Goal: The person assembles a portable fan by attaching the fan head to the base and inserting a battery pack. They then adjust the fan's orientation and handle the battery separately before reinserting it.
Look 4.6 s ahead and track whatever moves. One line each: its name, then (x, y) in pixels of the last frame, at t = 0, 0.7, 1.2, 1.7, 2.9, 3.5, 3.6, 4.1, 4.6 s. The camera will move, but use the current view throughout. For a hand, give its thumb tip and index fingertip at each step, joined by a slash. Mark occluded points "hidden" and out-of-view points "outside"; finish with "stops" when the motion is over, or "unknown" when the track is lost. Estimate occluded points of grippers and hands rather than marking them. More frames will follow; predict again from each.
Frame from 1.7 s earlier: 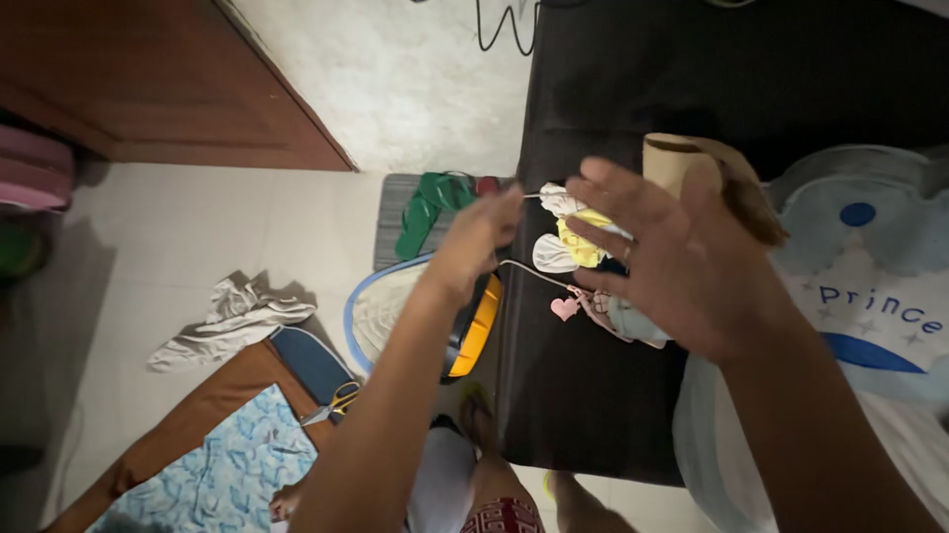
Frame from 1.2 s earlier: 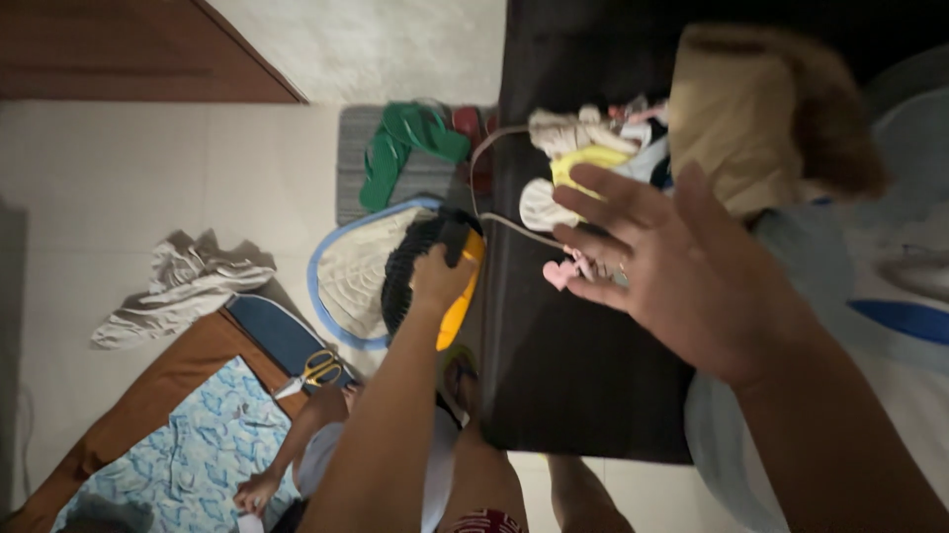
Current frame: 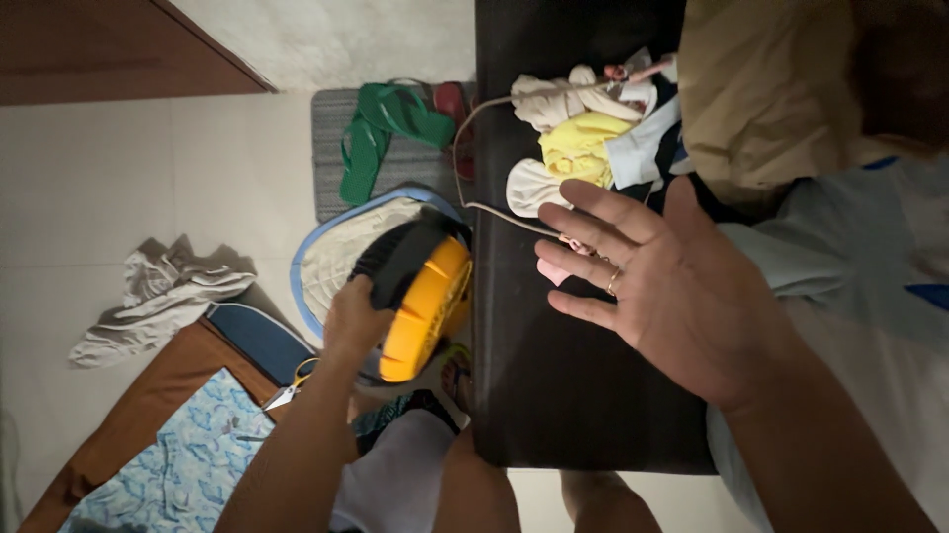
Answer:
black and yellow portable fan: (415, 296) hidden hidden hidden outside (847, 299) (848, 306) (853, 302) outside
black battery pack with orange button: hidden hidden hidden hidden (533, 355) (583, 330) (590, 339) (604, 340) (624, 357)
left hand: (387, 311)/(372, 294) (347, 287)/(275, 292) (584, 352)/(534, 316) (689, 192)/(707, 230) (521, 192)/(525, 209) (536, 238)/(535, 251) (537, 260)/(536, 258) (579, 319)/(587, 303) (606, 355)/(599, 311)
right hand: (689, 180)/(566, 201) outside/(687, 55) unknown

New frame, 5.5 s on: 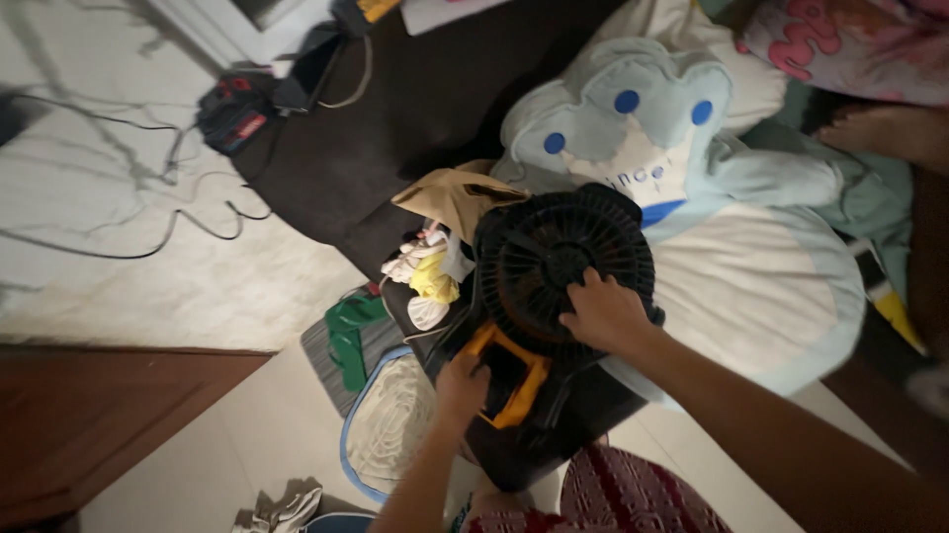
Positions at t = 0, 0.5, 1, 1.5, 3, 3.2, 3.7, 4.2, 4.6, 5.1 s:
black and yellow portable fan: (552, 289) (524, 322) (524, 305) (534, 307) (518, 296) (518, 296) (518, 296) (518, 296) (518, 296) (526, 306)
black battery pack with orange button: (504, 376) (472, 415) (464, 391) (470, 393) (467, 377) stops
bundle of small yellow and white clothes: (427, 272) (427, 272) (427, 272) (427, 272) (390, 255) (396, 263) (395, 251) stops
left hand: (487, 368)/(477, 357) (477, 359)/(481, 333) (493, 326)/(508, 285) (489, 327)/(500, 286) (418, 265)/(414, 249) (418, 303)/(425, 276) (426, 297)/(436, 285) (462, 395)/(477, 376) (471, 407)/(483, 370) (473, 407)/(490, 370)
right hand: (564, 321)/(576, 299) (517, 340)/(546, 305) (523, 360)/(563, 335) (551, 332)/(594, 296) (508, 321)/(571, 284) (505, 321)/(568, 285) (505, 330)/(558, 282) (496, 350)/(540, 305) (509, 362)/(544, 322) (497, 404)/(522, 367)

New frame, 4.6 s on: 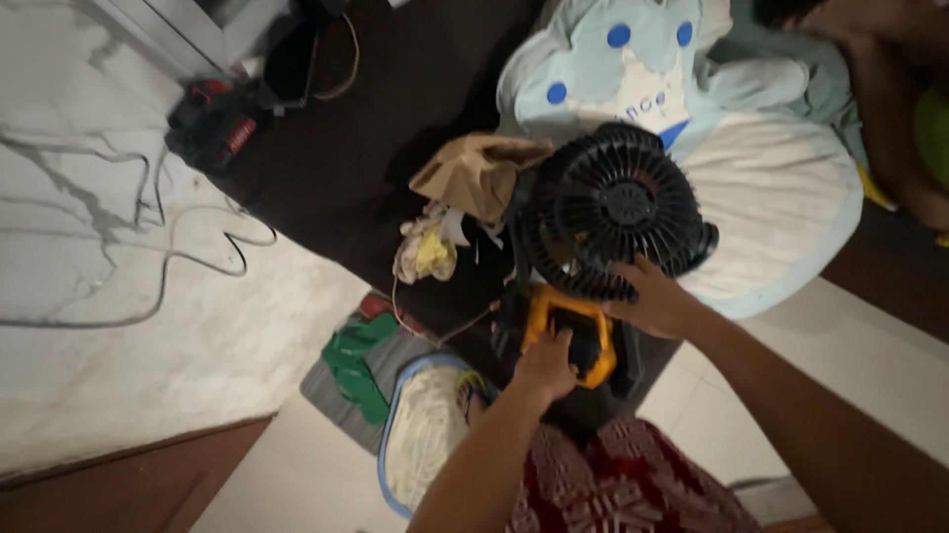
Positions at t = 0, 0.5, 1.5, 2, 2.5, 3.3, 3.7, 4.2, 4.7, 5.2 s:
black and yellow portable fan: (605, 240) (601, 250) (590, 239) (591, 238) (595, 243) (583, 233) stops
black battery pack with orange button: (575, 341) (570, 343) (561, 332) (563, 333) (564, 336) (555, 326) (548, 322) (546, 324) (548, 329) (559, 344)
left hand: (573, 369)/(567, 331) (571, 369)/(572, 328) (577, 348)/(557, 355) (579, 359)/(566, 367) (577, 327)/(560, 369) (568, 325)/(560, 356) (565, 330)/(567, 360) (575, 339)/(570, 361) (574, 344)/(573, 362) (556, 383)/(570, 381)
right hand: (604, 308)/(617, 261) (602, 354)/(603, 315) (615, 346)/(607, 307) (609, 346)/(599, 309) (621, 356)/(610, 318) (565, 325)/(575, 328) (540, 326)/(577, 314) (534, 333)/(575, 319) (536, 336)/(579, 319) (559, 385)/(577, 331)

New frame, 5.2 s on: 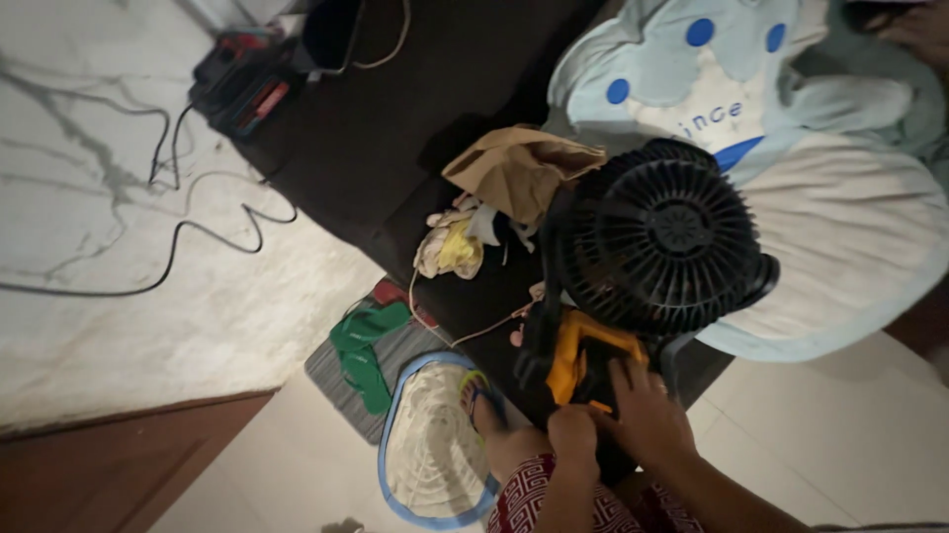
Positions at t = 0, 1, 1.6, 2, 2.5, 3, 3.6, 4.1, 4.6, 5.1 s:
black and yellow portable fan: (648, 266) (652, 290) (650, 292) (645, 288) (658, 281) (661, 277) (664, 272) (698, 312) stops
black battery pack with orange button: (598, 373) (599, 389) (603, 390) (596, 389) (602, 386) (606, 389) (603, 412) (607, 421) (634, 395) (628, 345)
left hand: (581, 409)/(597, 409) (572, 389)/(583, 352) (563, 395)/(579, 350) (555, 407)/(582, 347) (557, 418)/(595, 352) (565, 431)/(595, 344) (569, 434)/(601, 381) (577, 432)/(600, 385) (602, 369)/(609, 363) (597, 298)/(601, 298)
right hand: (592, 419)/(618, 360) (604, 421)/(615, 374) (604, 424)/(616, 388) (601, 418)/(609, 385) (610, 417)/(619, 378) (612, 425)/(624, 380) (615, 457)/(621, 405) (613, 456)/(630, 401) (694, 391)/(660, 388) (675, 319)/(646, 327)

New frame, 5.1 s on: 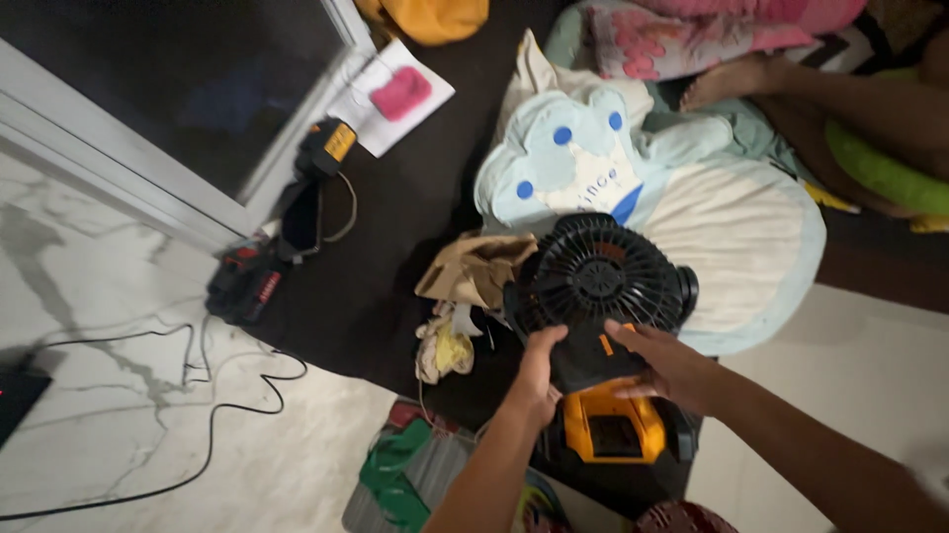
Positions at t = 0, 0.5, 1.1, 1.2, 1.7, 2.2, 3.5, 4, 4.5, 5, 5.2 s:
black battery pack with orange button: (596, 355) (567, 328) (551, 316) (550, 317) (551, 315) (556, 324) (612, 297) (680, 283) (698, 289) (654, 285) (622, 302)
left hand: (558, 328)/(565, 327) (520, 294)/(550, 302) (499, 283)/(536, 293) (500, 281)/(540, 291) (498, 280)/(536, 290) (501, 284)/(535, 300) (553, 258)/(595, 268) (616, 237)/(656, 253) (635, 246)/(661, 264) (585, 264)/(608, 272) (562, 284)/(586, 289)
right hand: (611, 320)/(604, 336) (591, 288)/(576, 308) (577, 278)/(564, 302) (579, 275)/(563, 303) (584, 273)/(565, 305) (588, 282)/(568, 317) (628, 257)/(608, 285) (708, 242)/(676, 269) (721, 250)/(696, 280) (663, 250)/(647, 280) (628, 270)/(626, 287)

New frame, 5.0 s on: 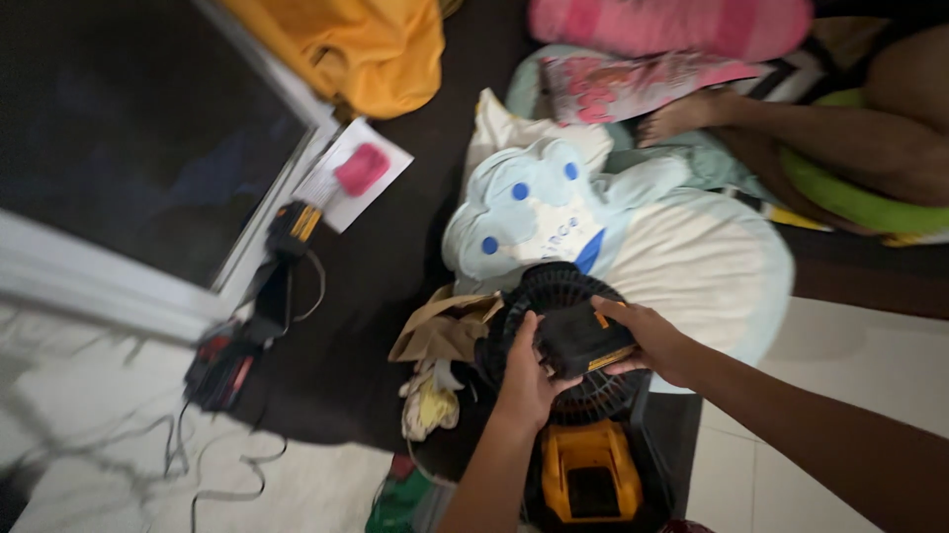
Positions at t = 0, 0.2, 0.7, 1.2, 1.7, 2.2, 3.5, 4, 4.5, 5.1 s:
black battery pack with orange button: (584, 338) (556, 356) (507, 395) (439, 402) (446, 375) (471, 372) (397, 342) stops
black battery pack with yellow label: (294, 228) (294, 228) (294, 228) (294, 228) (294, 228) (294, 228) (294, 228) (294, 228) (294, 228) (270, 224)
left hand: (525, 316)/(554, 318) (505, 337)/(536, 336) (489, 381)/(520, 396) (440, 393)/(459, 413) (438, 348)/(449, 351) (408, 282)/(416, 289) (341, 269)/(325, 245) (333, 273)/(318, 249) (319, 264)/(287, 238) (319, 250)/(272, 241)
right hand: (596, 298)/(592, 324) (565, 319)/(573, 331) (496, 400)/(522, 359) (427, 423)/(445, 387) (461, 416)/(464, 384) (493, 435)/(465, 382) (337, 258)/(342, 238) (327, 260)/(332, 237) (320, 267)/(316, 238) (321, 262)/(326, 232)

